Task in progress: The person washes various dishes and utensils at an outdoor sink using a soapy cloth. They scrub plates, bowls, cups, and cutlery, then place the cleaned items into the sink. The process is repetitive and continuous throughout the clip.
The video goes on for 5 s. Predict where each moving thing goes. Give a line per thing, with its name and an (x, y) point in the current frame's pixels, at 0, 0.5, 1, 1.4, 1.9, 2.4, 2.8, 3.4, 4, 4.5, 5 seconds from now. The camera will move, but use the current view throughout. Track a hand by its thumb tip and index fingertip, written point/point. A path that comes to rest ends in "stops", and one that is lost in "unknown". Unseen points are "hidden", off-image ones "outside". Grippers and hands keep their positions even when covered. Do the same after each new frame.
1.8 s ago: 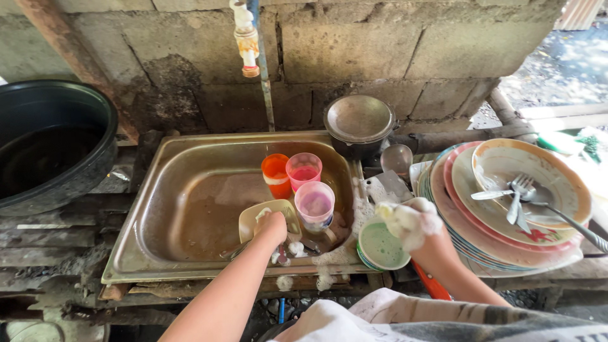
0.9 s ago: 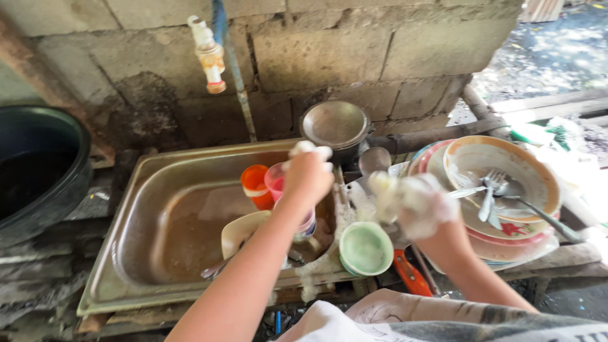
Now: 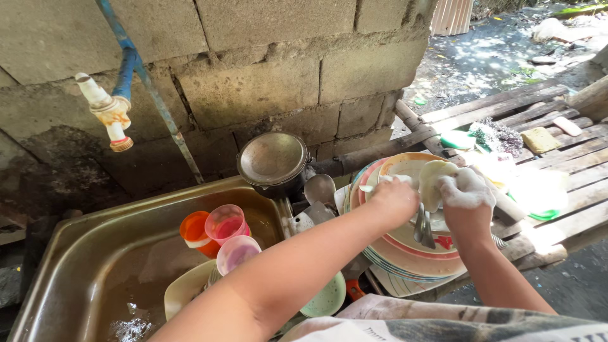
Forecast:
soapy yellow sponge: (436, 182) (391, 176) (343, 173) (336, 169) (313, 182) (284, 252) (277, 218) (264, 217) (266, 228) (272, 212) (255, 237)
metal spoon: (399, 192) (373, 179) (322, 179) (315, 191) (291, 215) (254, 225) (251, 233) (239, 244) (250, 263) (237, 284) (237, 280)
left hand: (406, 206)/(407, 204) (377, 181)/(395, 172) (324, 182)/(334, 173) (314, 198)/(317, 194) (300, 226)/(302, 228) (251, 194)/(255, 186) (269, 226)/(277, 218) (250, 225)/(256, 202) (264, 247)/(269, 250) (268, 236)/(270, 241) (259, 248)/(259, 237)
right hand: (444, 179)/(445, 182) (384, 179)/(381, 162) (345, 176)/(332, 151) (350, 150)/(343, 157) (318, 172)/(315, 175) (274, 230)/(266, 238) (279, 231)/(265, 219) (265, 213)/(268, 210) (263, 240)/(255, 222) (279, 195)/(264, 195) (254, 241)/(245, 230)

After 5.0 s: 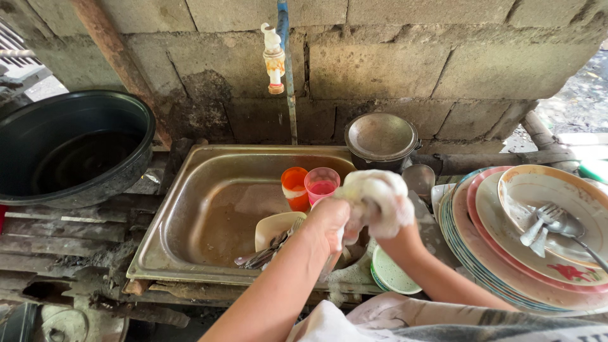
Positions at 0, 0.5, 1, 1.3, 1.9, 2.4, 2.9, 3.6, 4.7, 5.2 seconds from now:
soapy yellow sponge: (371, 195) (388, 171) (411, 164) (404, 175) (360, 219) (364, 196) (358, 205) (394, 176) (335, 246) (407, 248)
metal spoon: (342, 228) (371, 181) (379, 202) (380, 206) (346, 191) (335, 240) (333, 218) (362, 207) (307, 218) (297, 247)
left hand: (355, 211)/(357, 201) (358, 201)/(367, 191) (369, 230)/(367, 217) (374, 223)/(370, 226) (348, 188)/(353, 191) (333, 193)/(337, 180) (333, 216)/(339, 206) (344, 237)/(339, 239) (294, 200)/(297, 196) (292, 231)/(293, 232)
right hand: (367, 198)/(364, 186) (382, 164)/(378, 164) (424, 141)/(414, 148) (415, 146)/(404, 158) (351, 214)/(341, 211) (362, 196)/(356, 195) (352, 215)/(342, 197) (403, 158)/(393, 166) (322, 239)/(322, 246) (403, 252)/(405, 242)

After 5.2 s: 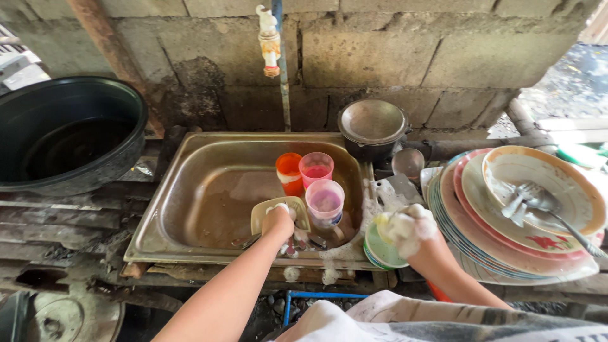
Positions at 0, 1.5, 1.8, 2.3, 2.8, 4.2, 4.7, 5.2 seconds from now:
soapy yellow sponge: (397, 228) (585, 179) (582, 180) (511, 148) (449, 138) (388, 154) (378, 154) (346, 196)
pair of metal forks: (521, 201) (542, 181) (516, 179) (486, 147) (416, 148) (372, 167) (350, 183) (326, 190)
left hand: (285, 216)/(286, 218) (520, 205)/(518, 203) (510, 188)/(510, 191) (474, 171)/(490, 166) (412, 160)/(420, 156) (368, 172)/(365, 178) (351, 200)/(351, 199) (333, 165)/(343, 160)
right hand: (393, 232)/(395, 223) (597, 178)/(596, 182) (593, 179)/(592, 184) (504, 155)/(503, 140) (445, 134)/(437, 132) (400, 145)/(394, 133) (379, 168)/(374, 157) (333, 193)/(325, 197)

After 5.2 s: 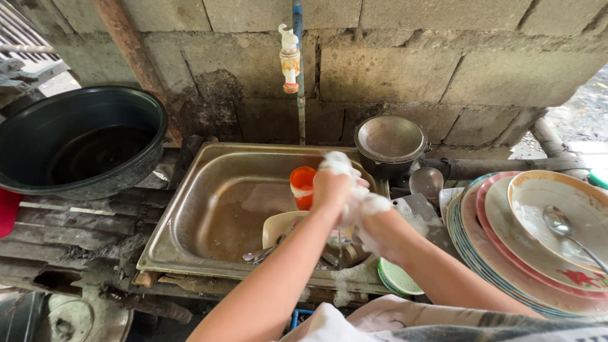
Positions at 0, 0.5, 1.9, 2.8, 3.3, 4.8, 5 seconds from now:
soapy yellow sponge: (361, 211) (367, 188) (376, 170) (370, 173) (325, 217) (355, 173) (336, 187)
pair of metal forks: (342, 204) (334, 195) (343, 184) (344, 198) (307, 191) (325, 193) (323, 182)
left hand: (349, 178)/(359, 174) (345, 192)/(353, 190) (346, 193)/(352, 184) (334, 226)/(336, 222) (314, 184)/(309, 188) (322, 196)/(333, 194) (313, 195)/(318, 184)
right hand: (348, 207)/(340, 211) (365, 196)/(359, 172) (375, 162)/(370, 163) (376, 165)/(370, 166) (307, 210)/(307, 215) (350, 180)/(344, 160) (348, 186)/(336, 183)

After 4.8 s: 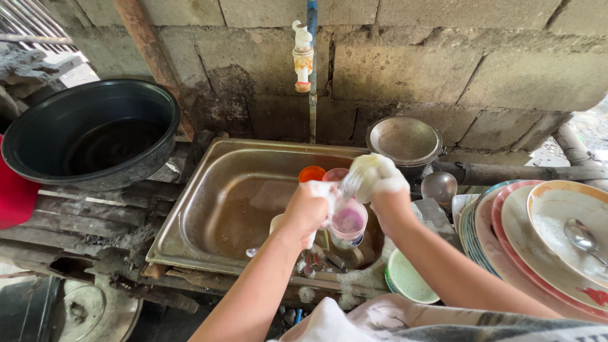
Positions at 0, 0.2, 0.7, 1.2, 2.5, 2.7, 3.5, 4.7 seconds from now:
soapy yellow sponge: (369, 175) (348, 189) (356, 195) (337, 221) (422, 217) (428, 251) (550, 213) (581, 192)
pair of metal forks: (337, 195) (335, 183) (365, 174) (317, 183) (307, 239) (311, 245) hidden hidden
long metal serving spoon: (589, 245) (589, 245) (589, 245) (589, 245) (589, 245) (589, 245) (589, 245) (605, 181)
left hand: (334, 197)/(345, 196) (324, 196)/(330, 185) (343, 219)/(345, 225) (326, 175)/(331, 171) (302, 237)/(303, 233) (303, 238)/(303, 234) (511, 201)/(514, 198) (548, 195)/(573, 183)
right hand: (364, 182)/(358, 161) (361, 188)/(348, 184) (361, 187)/(348, 184) (328, 213)/(321, 210) (426, 221)/(417, 216) (427, 260)/(420, 257) (561, 217)/(561, 209) (584, 196)/(583, 182)

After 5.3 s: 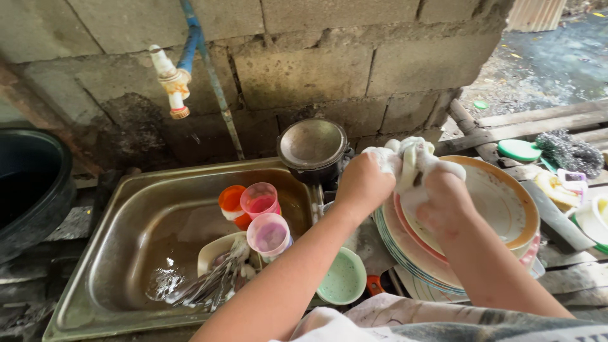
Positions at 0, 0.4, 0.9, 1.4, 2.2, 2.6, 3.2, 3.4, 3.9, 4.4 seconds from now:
soapy yellow sponge: (412, 165) (412, 155) (341, 207) (310, 211) (310, 208) (319, 199) (328, 188) (309, 198) (248, 262) (324, 242)
long metal serving spoon: (397, 169) (369, 197) (312, 189) (287, 227) (273, 245) (266, 231) (288, 237) (270, 243) (213, 239) (228, 276)
left hand: (392, 165)/(396, 166) (361, 209)/(360, 216) (325, 177)/(333, 183) (304, 213)/(312, 201) (292, 231)/(300, 217) (285, 223)/(289, 215) (286, 263)/(293, 258) (281, 250)/(290, 249) (250, 220)/(252, 224) (230, 255)/(228, 251)
right hand: (425, 148)/(420, 145) (427, 144)/(421, 140) (332, 200)/(327, 198) (318, 213)/(296, 210) (298, 213)/(298, 200) (304, 196)/(310, 181) (326, 165)/(323, 165) (304, 180)/(303, 181) (236, 260)/(227, 257) (319, 242)/(319, 235)

